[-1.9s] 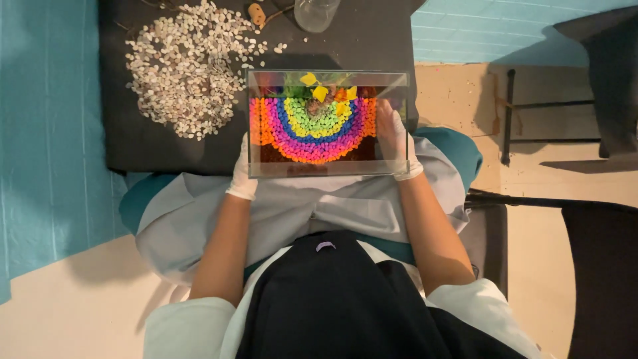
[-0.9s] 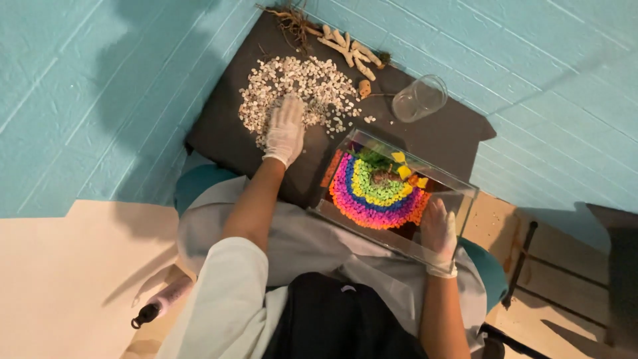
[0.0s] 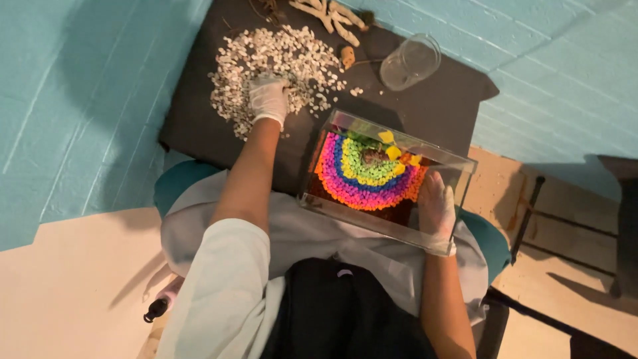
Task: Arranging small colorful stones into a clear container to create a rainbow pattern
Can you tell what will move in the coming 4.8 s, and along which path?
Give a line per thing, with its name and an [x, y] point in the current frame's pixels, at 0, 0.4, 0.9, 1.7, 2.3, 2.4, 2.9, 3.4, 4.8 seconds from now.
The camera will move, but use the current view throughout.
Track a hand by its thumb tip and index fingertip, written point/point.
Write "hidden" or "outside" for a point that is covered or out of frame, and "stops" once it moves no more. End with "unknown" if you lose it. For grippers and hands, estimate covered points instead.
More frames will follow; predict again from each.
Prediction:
left hand: [287, 88]/[289, 85] [277, 92]/[275, 88] [285, 131]/[287, 126] [382, 170]/[385, 163] [413, 205]/[418, 206] [410, 200]/[414, 200] [403, 197]/[401, 196] [392, 188]/[399, 192] [402, 198]/[406, 190]
right hand: [425, 198]/[423, 183] [426, 197]/[420, 177] [492, 171]/[463, 176] [495, 142]/[489, 140] [524, 155]/[508, 158] [522, 156]/[506, 157] [520, 150]/[501, 150] [511, 144]/[493, 146] [511, 146]/[494, 149]

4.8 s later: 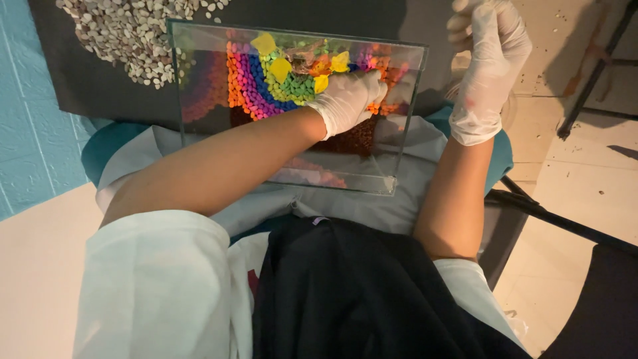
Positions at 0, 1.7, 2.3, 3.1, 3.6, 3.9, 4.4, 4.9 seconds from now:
left hand: [368, 111]/[370, 100] [371, 78]/[384, 64] [365, 163]/[377, 167] [113, 75]/[76, 78] [123, 76]/[86, 73] [118, 76]/[82, 70] stops
right hand: [485, 8]/[460, 19] [492, 6]/[467, 13] [497, 6]/[468, 14] [313, 144]/[301, 134] [278, 129]/[277, 88] [269, 122]/[265, 81] [285, 106]/[284, 112] [120, 108]/[163, 115]

